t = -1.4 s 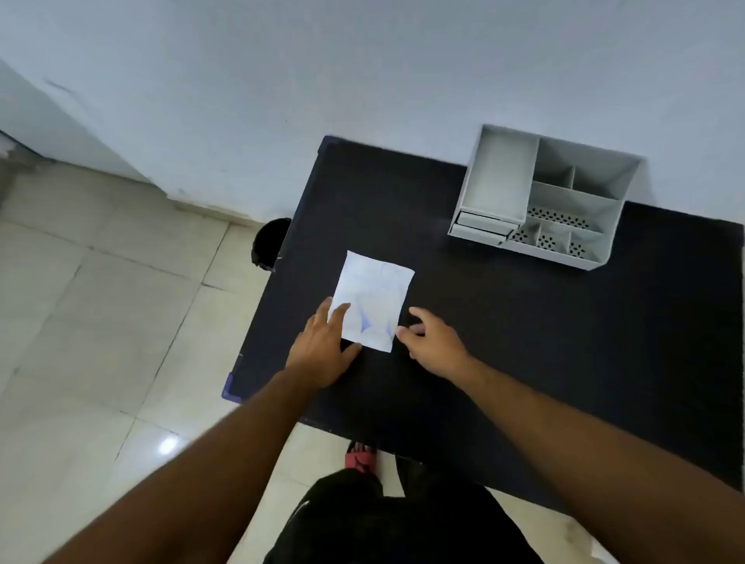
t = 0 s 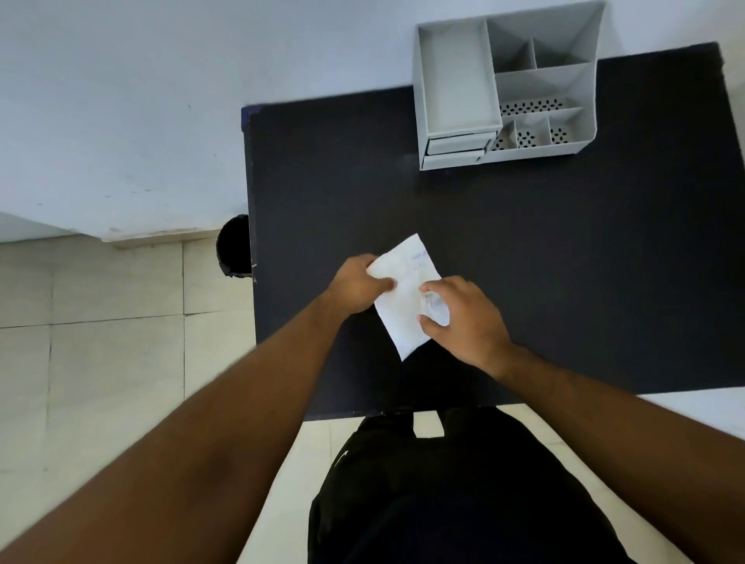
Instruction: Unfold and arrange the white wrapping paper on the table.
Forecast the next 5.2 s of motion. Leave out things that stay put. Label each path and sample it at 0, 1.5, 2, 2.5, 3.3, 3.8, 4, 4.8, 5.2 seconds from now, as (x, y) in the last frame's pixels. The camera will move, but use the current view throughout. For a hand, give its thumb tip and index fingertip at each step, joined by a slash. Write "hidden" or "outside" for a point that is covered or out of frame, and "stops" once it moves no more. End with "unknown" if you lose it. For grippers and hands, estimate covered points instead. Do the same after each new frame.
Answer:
white paper wrapper with blue print: (409, 297) (411, 282) (408, 272) (425, 276) (421, 259) (419, 277) (419, 281) (422, 282) (427, 284)
left hand: (393, 282)/(387, 265) (401, 304)/(390, 258) (458, 264)/(435, 264) (429, 270)/(425, 279) (362, 213)/(367, 212) (364, 310)/(358, 311) (368, 312)/(365, 311) (360, 274)/(365, 276) (381, 274)/(371, 274)
right hand: (422, 317)/(425, 288) (459, 264)/(454, 269) (458, 276)/(451, 280) (485, 275)/(480, 281) (461, 207)/(458, 212) (463, 325)/(463, 320) (461, 327)/(459, 315) (469, 277)/(478, 280) (462, 274)/(466, 277)

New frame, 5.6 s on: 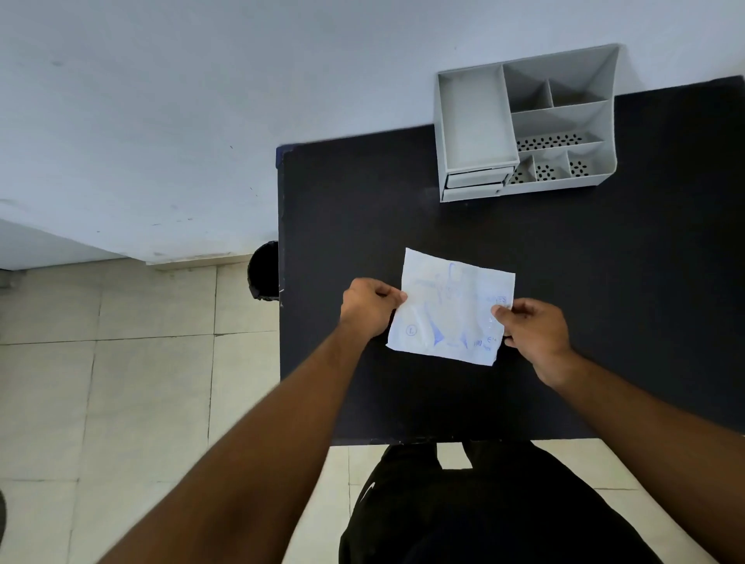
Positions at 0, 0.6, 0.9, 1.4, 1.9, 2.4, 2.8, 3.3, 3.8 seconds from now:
white paper wrapper with blue print: (453, 307) (439, 296) (435, 297) (423, 310) (424, 317) (444, 313) (425, 311) (434, 306) (432, 302)
left hand: (402, 294)/(401, 300) (405, 267)/(398, 289) (404, 271)/(398, 288) (381, 284)/(383, 298) (380, 300)/(368, 289) (402, 283)/(403, 265) (396, 302)/(402, 299) (386, 302)/(384, 306) (398, 294)/(400, 301)
right hand: (494, 307)/(496, 312) (476, 300)/(480, 303) (477, 299)/(477, 304) (479, 300)/(478, 305) (477, 300)/(476, 304) (479, 297)/(477, 300) (486, 303)/(485, 310) stops

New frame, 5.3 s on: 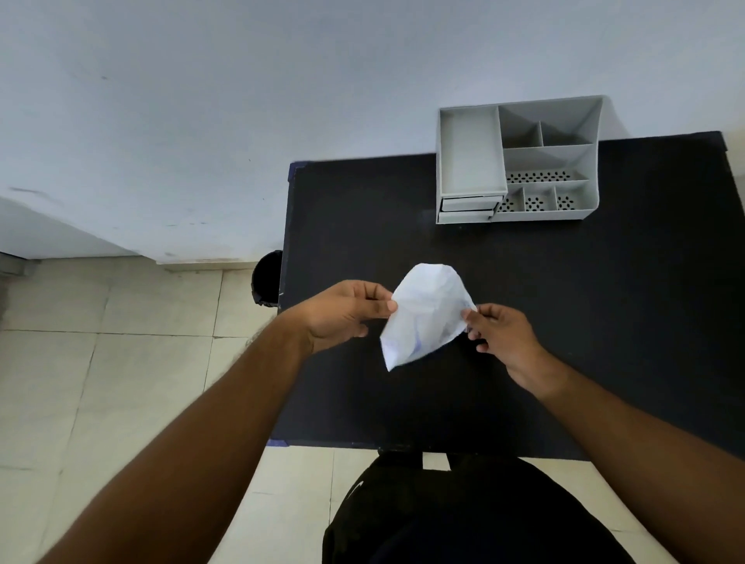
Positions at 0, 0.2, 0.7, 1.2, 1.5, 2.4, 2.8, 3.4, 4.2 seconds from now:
white paper wrapper with blue print: (426, 313) (425, 311) (402, 322) (405, 321) (409, 322) (413, 319) (408, 322) (408, 317) (411, 313)
left hand: (390, 307)/(390, 310) (387, 298)/(386, 302) (350, 311)/(349, 317) (397, 334)/(397, 297) (401, 338)/(403, 298) (422, 347)/(412, 292) (428, 363)/(424, 292) (424, 361)/(430, 288) (423, 365)/(434, 282)
right hand: (465, 312)/(464, 321) (467, 315)/(464, 321) (458, 313)/(459, 317) (475, 314)/(457, 322) (472, 330)/(473, 325) (470, 329)/(468, 329) (465, 342)/(467, 329) (471, 347)/(476, 329) (477, 293)/(475, 293)

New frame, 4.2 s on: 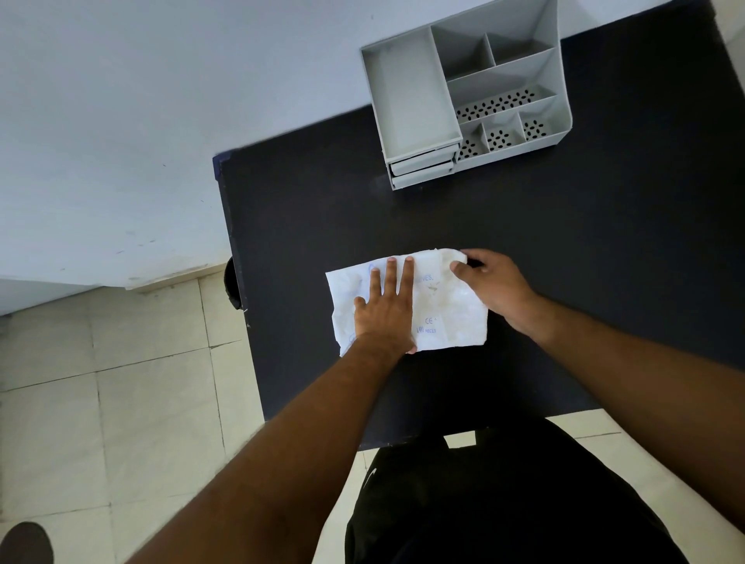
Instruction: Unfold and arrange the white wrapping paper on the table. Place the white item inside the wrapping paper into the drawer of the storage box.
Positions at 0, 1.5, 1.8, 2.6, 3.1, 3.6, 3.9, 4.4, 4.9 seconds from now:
white paper wrapper with blue print: (385, 302) (383, 301) (383, 302) (382, 303) (382, 301) (377, 304) (377, 321) stops
soft white folded pad: (462, 298) (459, 298) (467, 297) (471, 300) (477, 298) (489, 279) (497, 271) (483, 291) (443, 339)
left hand: (413, 350)/(404, 259) (409, 356)/(406, 261) (411, 355)/(406, 263) (415, 350)/(409, 265) (415, 349)/(405, 264) (412, 353)/(397, 264) (472, 326)/(436, 252) (466, 299)/(461, 265) (418, 313)/(433, 297)
right hand: (452, 263)/(452, 260) (453, 313)/(465, 274) (463, 309)/(476, 270) (472, 290)/(479, 269) (477, 287)/(481, 271) (497, 273)/(494, 254) (506, 259)/(498, 239) (492, 275)/(498, 212) (436, 328)/(422, 271)

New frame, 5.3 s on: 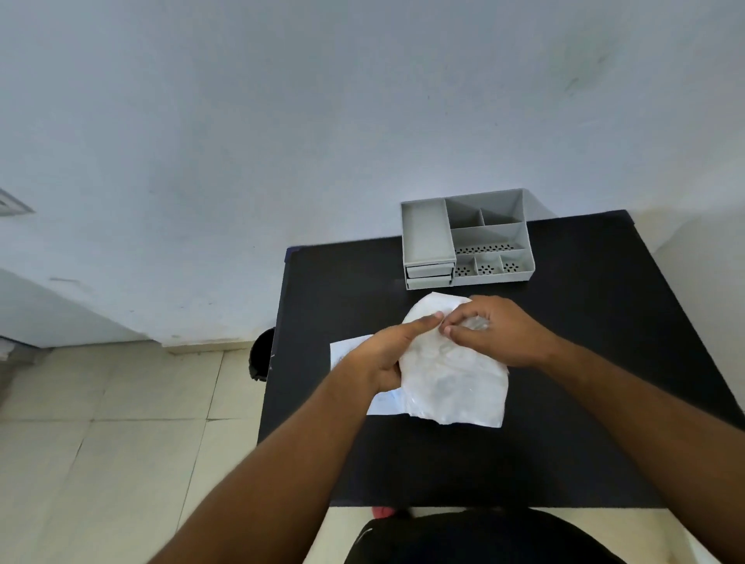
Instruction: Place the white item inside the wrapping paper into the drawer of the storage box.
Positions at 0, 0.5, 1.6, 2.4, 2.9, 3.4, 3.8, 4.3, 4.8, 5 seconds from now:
soft white folded pad: (454, 362) (481, 349) (391, 313) (370, 318) (383, 326) (383, 332) (395, 343) (433, 341) (437, 316) (438, 308)
small grey plastic drawer: (430, 270) (430, 270) (425, 263) (427, 275) (429, 278) (426, 281) (417, 225) stops
left hand: (442, 318)/(446, 332) (475, 325)/(464, 326) (383, 308)/(376, 309) (363, 314)/(357, 315) (377, 321)/(371, 324) (378, 328)/(369, 332) (387, 336)/(384, 339) (428, 325)/(413, 330) (430, 302)/(408, 301) (430, 294)/(408, 293)
right hand: (444, 331)/(439, 329) (479, 314)/(478, 303) (430, 264)/(428, 268) (435, 319)/(437, 323) (436, 330)/(437, 334) (438, 339)/(437, 342) (435, 333)/(424, 348) (433, 315)/(438, 310) (439, 293)/(457, 286) (438, 287)/(455, 284)

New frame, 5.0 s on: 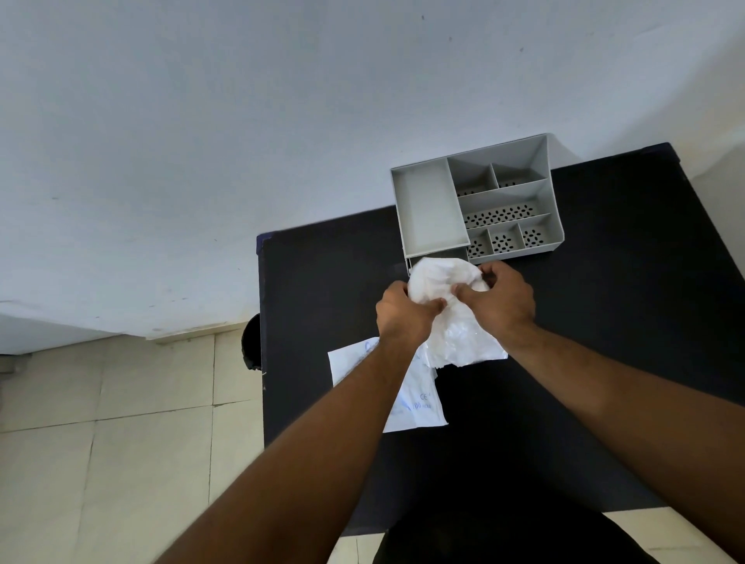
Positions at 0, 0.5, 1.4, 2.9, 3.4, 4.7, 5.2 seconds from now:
soft white folded pad: (455, 312) (451, 311) (446, 300) (444, 296) stops
left hand: (444, 296)/(415, 293) (421, 286)/(417, 289) (422, 305)/(417, 306) (420, 357)/(419, 340) (415, 363)/(426, 339) (437, 351)/(430, 275) (439, 342)/(425, 284)
right hand: (453, 286)/(473, 278) (455, 284)/(466, 280) (463, 294)/(469, 273) (484, 356)/(474, 328) (486, 356)/(476, 335) (426, 331)/(437, 266) (429, 333)/(444, 283)

